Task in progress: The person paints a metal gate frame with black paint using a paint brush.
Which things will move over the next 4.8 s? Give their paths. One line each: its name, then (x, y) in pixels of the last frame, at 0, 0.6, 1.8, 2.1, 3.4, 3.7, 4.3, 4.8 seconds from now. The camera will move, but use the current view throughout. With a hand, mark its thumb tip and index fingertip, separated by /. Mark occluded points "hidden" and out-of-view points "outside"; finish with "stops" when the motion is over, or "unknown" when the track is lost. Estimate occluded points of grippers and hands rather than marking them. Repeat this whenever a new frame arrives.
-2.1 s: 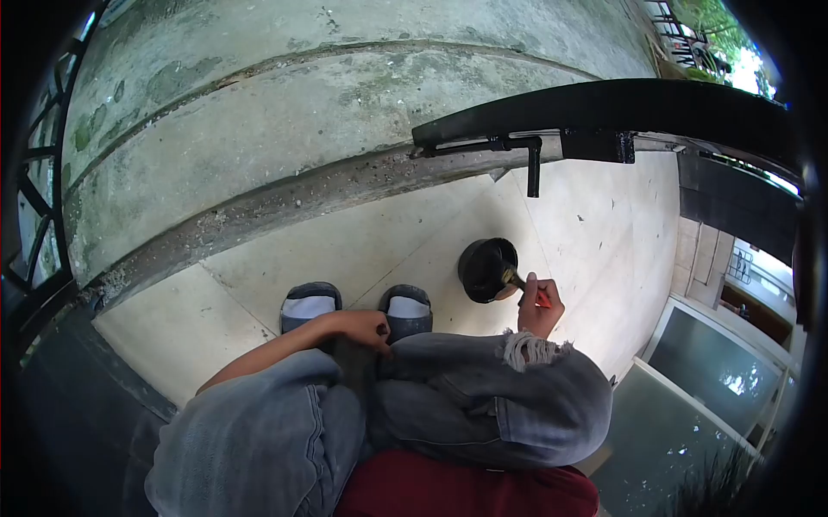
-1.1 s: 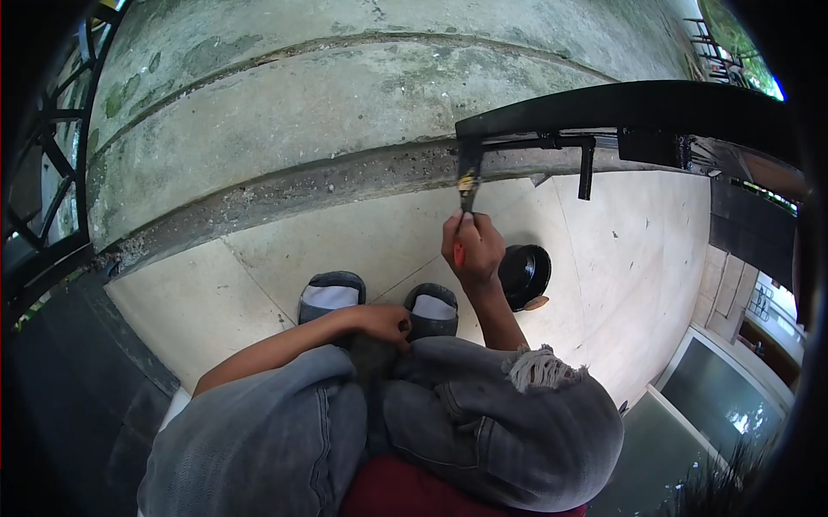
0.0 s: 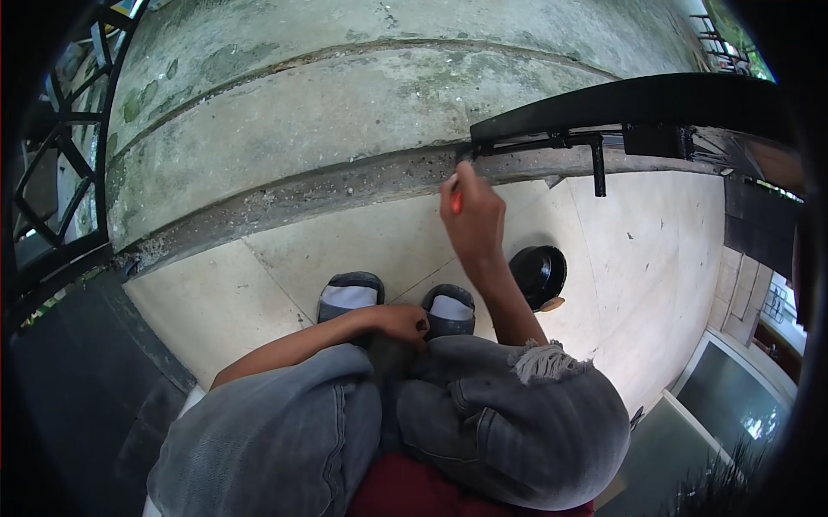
paint brush with orange-tipped handle: (461, 177) (467, 181) (515, 197) (486, 184) (490, 145) (465, 161) (464, 143) (462, 153)
right hand: (450, 180)/(457, 184) (456, 188)/(463, 193) (504, 220)/(511, 220) (470, 200)/(476, 209) (490, 169)/(497, 174) (464, 174)/(469, 177) (454, 157)/(461, 152) (453, 165)/(458, 163)

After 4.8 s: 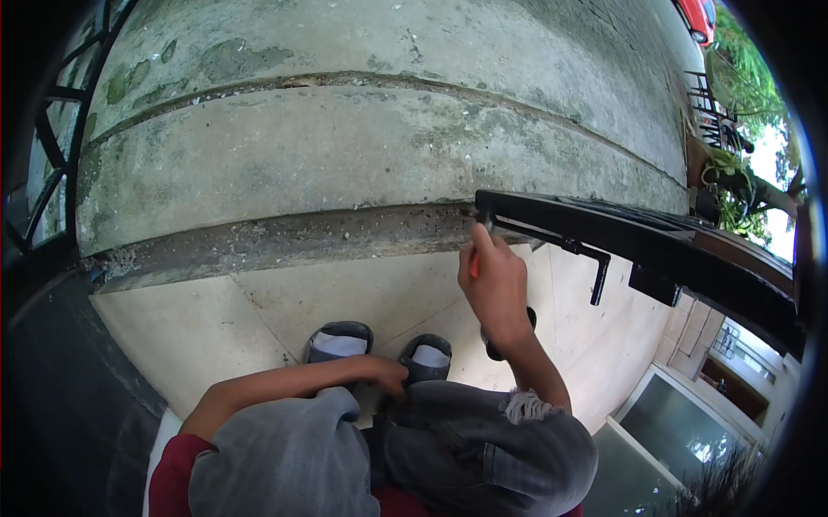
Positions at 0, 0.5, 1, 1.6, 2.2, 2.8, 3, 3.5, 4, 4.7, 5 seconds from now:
paint brush with orange-tipped handle: (481, 238) (518, 255) (537, 285) (617, 331) (682, 382) (681, 343) (686, 317) (667, 294) (660, 315) (717, 324) (708, 333)
left hand: (399, 404)/(389, 390) (401, 406)/(389, 392) (400, 407)/(387, 392) (403, 405)/(386, 392) (397, 402)/(376, 383) (428, 292)/(406, 300) (548, 336)/(502, 387) outside (607, 439)/(599, 431) (611, 428)/(602, 423) (620, 429)/(604, 422)
right hand: (470, 247)/(477, 248) (500, 264)/(506, 269) (517, 300)/(520, 313) (589, 337)/(589, 362) (674, 397)/(674, 407) (672, 349)/(675, 356) (669, 328)/(678, 335) (652, 299)/(652, 312) (647, 321)/(650, 334) (716, 330)/(708, 336) (711, 334)/(701, 346)

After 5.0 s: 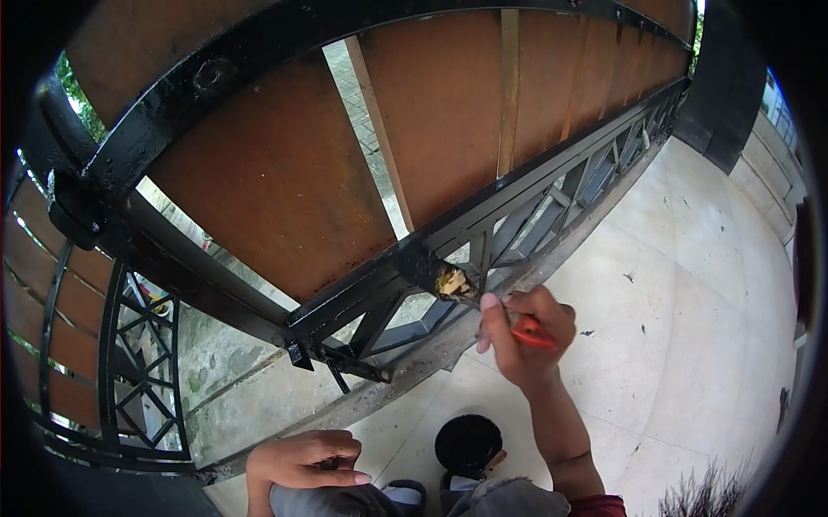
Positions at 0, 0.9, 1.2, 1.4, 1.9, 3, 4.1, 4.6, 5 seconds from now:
paint brush with orange-tipped handle: (472, 296) (476, 290) (466, 310) (414, 344) (423, 342) (471, 284) (449, 292) (566, 225) (575, 204)
left hand: (367, 483)/(340, 473) (356, 493)/(328, 483) (356, 495)/(325, 484) (354, 495)/(323, 484) (352, 496)/(320, 486) (346, 498)/(316, 488) (356, 504)/(323, 491) (349, 491)/(333, 485) (359, 473)/(344, 469)
right hand: (497, 282)/(514, 307) (486, 302)/(496, 315) (465, 322)/(467, 325) (418, 348)/(436, 366) (426, 345)/(456, 365) (478, 283)/(497, 314) (450, 296)/(477, 327) (585, 219)/(599, 241) (585, 201)/(602, 221)

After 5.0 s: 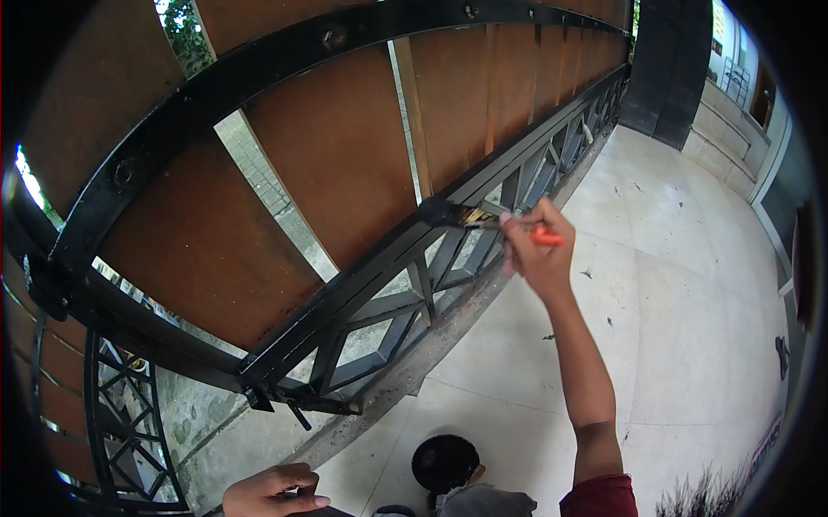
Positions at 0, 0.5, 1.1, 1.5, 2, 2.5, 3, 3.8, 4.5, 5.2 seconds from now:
paint brush with orange-tipped handle: (492, 221) (512, 196) (540, 164) (558, 137) (577, 130) (568, 375) (551, 451) (561, 483) (504, 386) (514, 397)
left hand: (324, 502)/(312, 499) (312, 503)/(311, 486) (299, 490)/(303, 470) (305, 484)/(310, 470) (297, 485)/(298, 469) (291, 506)/(297, 498) (363, 490)/(363, 495) (423, 431)/(450, 436) (369, 459)/(392, 454) (433, 487)/(425, 485)
right hand: (501, 216)/(523, 232) (520, 189)/(540, 203) (554, 151)/(573, 163) (562, 133)/(579, 143) (580, 125)/(592, 137) (577, 376)/(587, 381) (558, 457)/(568, 455) (567, 484)/(577, 483) (508, 386)/(512, 379) (521, 395)/(523, 390)

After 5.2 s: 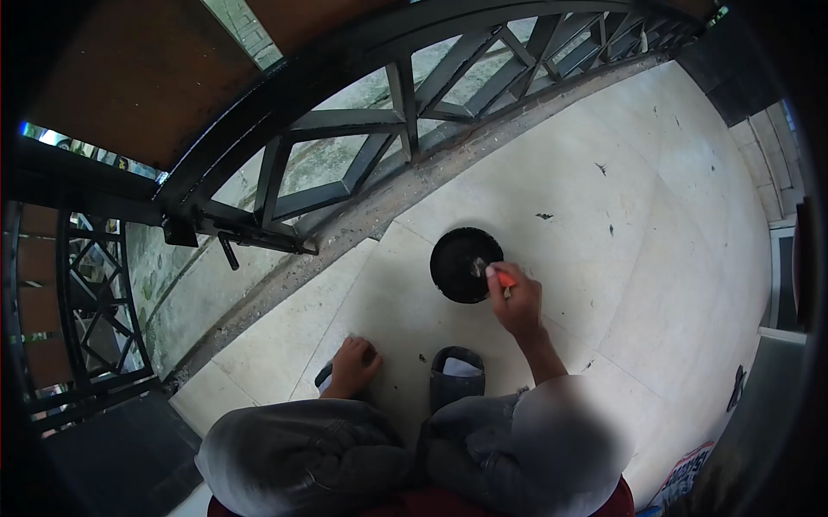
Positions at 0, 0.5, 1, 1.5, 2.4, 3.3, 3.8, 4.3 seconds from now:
paint brush with orange-tipped handle: (489, 271) (477, 287) (486, 279) (495, 283) (397, 212) (345, 175) (326, 175) (328, 176)
left hand: (379, 356)/(371, 352) (373, 358)/(364, 357) (375, 356)/(366, 354) (374, 358)/(366, 356) (364, 375)/(359, 371) (361, 369)/(353, 368) stops
right hand: (498, 272)/(502, 267) (478, 299)/(486, 291) (487, 286)/(494, 275) (498, 291)/(503, 281) (418, 205)/(420, 209) (343, 174)/(352, 171) (335, 158)/(338, 172) (335, 160)/(343, 174)

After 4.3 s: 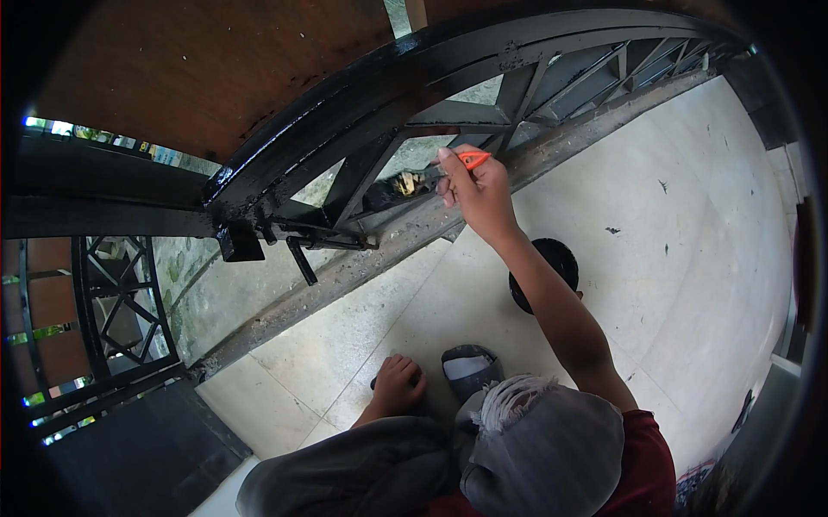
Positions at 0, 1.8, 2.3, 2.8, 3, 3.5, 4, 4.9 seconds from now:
paint brush with orange-tipped handle: (427, 177) (420, 191) (424, 176) (427, 199) (432, 198) (429, 200) (421, 202) (420, 214)
right hand: (438, 160)/(443, 176) (435, 166)/(431, 185) (439, 164)/(440, 184) (428, 191)/(434, 197) (448, 181)/(445, 197) (447, 179)/(450, 197) (435, 186)/(440, 205) (437, 202)/(437, 220)

